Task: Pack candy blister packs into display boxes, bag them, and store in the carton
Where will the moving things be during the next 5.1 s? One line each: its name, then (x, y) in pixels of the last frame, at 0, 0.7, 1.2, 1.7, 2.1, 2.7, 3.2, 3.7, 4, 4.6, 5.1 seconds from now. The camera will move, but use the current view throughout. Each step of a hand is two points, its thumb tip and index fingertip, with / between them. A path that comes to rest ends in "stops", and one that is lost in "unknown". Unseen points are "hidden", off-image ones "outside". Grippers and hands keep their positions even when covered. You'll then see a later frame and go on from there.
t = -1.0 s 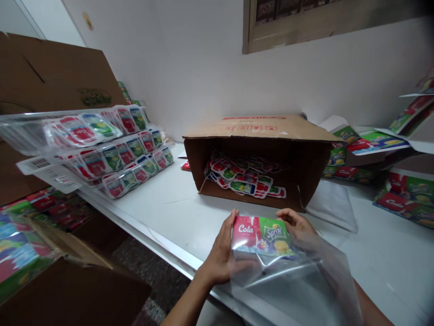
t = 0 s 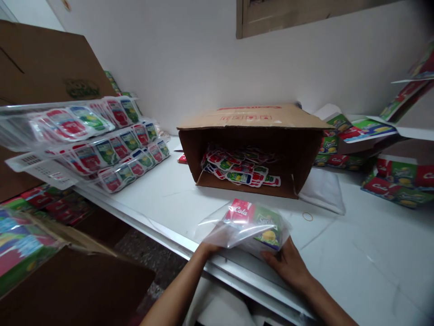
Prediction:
closed Cola/Sprite candy display box: (253, 227) (254, 230) (251, 228) (248, 217) (246, 215) (245, 215) (246, 215) stops
clear plastic bag: (244, 227) (254, 226) (250, 220) (248, 222) (246, 219) (245, 221) (246, 220) (249, 221) (249, 216) (253, 221) (250, 225)
left hand: (238, 234)/(240, 223) (242, 252)/(242, 220) (245, 252)/(237, 202) (240, 232)/(231, 218) (241, 228)/(234, 211) (240, 224)/(241, 224) (239, 215)/(242, 220) (251, 223)/(247, 224) (250, 229)/(255, 228) (264, 238)/(250, 229) (242, 235)/(233, 214)
right hand: (263, 253)/(272, 222) (264, 265)/(273, 225) (272, 258)/(271, 211) (268, 237)/(267, 231) (267, 233)/(265, 226) (259, 220)/(258, 225) (251, 220)/(257, 220) (259, 223)/(261, 230) (260, 225)/(262, 223) (280, 226)/(271, 229) (267, 245)/(265, 224)

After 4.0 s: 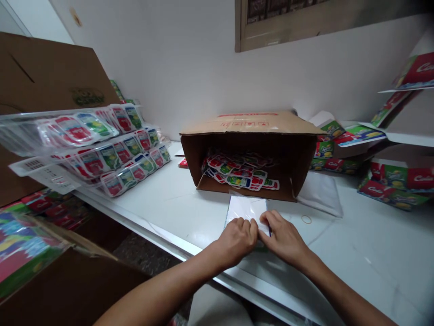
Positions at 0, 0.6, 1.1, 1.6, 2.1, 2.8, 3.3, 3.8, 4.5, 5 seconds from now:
clear plastic bag: (250, 217) (253, 222) (250, 225) (244, 227) (246, 224) (247, 226) (249, 228) (246, 235) stops
left hand: (251, 229)/(255, 229) (264, 239)/(251, 230) (243, 236)/(233, 215) (229, 253)/(231, 239) (236, 238)/(230, 223) (242, 232)/(221, 212) (239, 230)/(229, 216) (224, 246)/(223, 254) (223, 254)/(223, 263) (216, 250)/(219, 260)
right hand: (260, 226)/(262, 224) (279, 227)/(271, 230) (267, 245)/(265, 224) (251, 233)/(253, 222) (253, 239)/(246, 231) (264, 234)/(263, 231) (272, 239)/(271, 239) (260, 258)/(257, 256) (226, 270)/(225, 275) unknown

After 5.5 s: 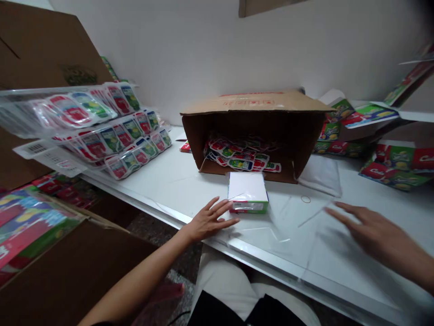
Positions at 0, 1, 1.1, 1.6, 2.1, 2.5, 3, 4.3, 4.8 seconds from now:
closed Cola/Sprite candy display box: (248, 192) (248, 192) (248, 192) (248, 192) (251, 196) (253, 198) (254, 198) (254, 196) (233, 227)
clear plastic bag: (250, 211) (248, 203) (248, 203) (249, 201) (249, 199) (252, 201) (253, 201) (254, 198) (231, 244)
left hand: (221, 219)/(236, 219) (230, 220)/(238, 212) (231, 220)/(237, 212) (226, 218)/(234, 208) (226, 210)/(232, 205) (228, 203)/(232, 202) (224, 196)/(230, 208) unknown
right hand: (340, 220)/(315, 212) (273, 237)/(270, 204) (273, 227)/(270, 206) (285, 222)/(279, 221) (285, 211)/(280, 213) (286, 205)/(279, 205) (281, 202)/(278, 210) (269, 190)/(263, 190) (243, 232)/(240, 218)

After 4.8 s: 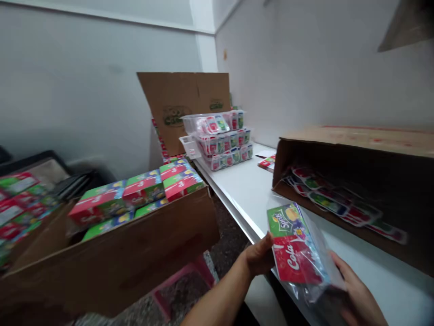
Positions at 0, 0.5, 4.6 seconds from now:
closed Cola/Sprite candy display box: (302, 254) (191, 225) hidden
clear plastic bag: (304, 263) (190, 231) hidden
left hand: (272, 234)/(299, 239) (149, 231)/(178, 219) (352, 237)/(326, 207)
right hand: (320, 264)/(315, 249) (264, 226)/(263, 213) unknown

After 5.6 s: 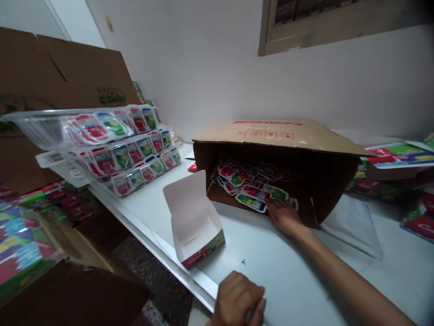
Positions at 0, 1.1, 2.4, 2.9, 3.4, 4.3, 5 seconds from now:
bunch of candy blister packs: hidden (278, 290) (270, 260) (271, 258) (263, 251) (267, 250) (271, 255)
left hand: (253, 302)/(261, 295) (270, 284)/(274, 284) (263, 256)/(260, 258) (264, 265)/(263, 256) (260, 256)/(256, 237) (262, 253)/(259, 249) (265, 260)/(263, 251)
right hand: (269, 208)/(265, 204) (274, 255)/(272, 240) (278, 207)/(274, 209) (273, 213)/(263, 210) (269, 245)/(272, 253) unknown

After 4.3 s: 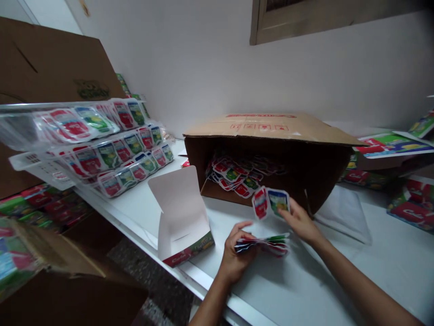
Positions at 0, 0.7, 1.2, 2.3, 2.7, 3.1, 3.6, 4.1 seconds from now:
left hand: (258, 248)/(256, 243) (262, 254)/(259, 245) (263, 253)/(258, 245) (259, 242)/(242, 220) (256, 253)/(249, 235) (253, 248)/(247, 241) (254, 249)/(241, 225) (257, 255)/(250, 244)

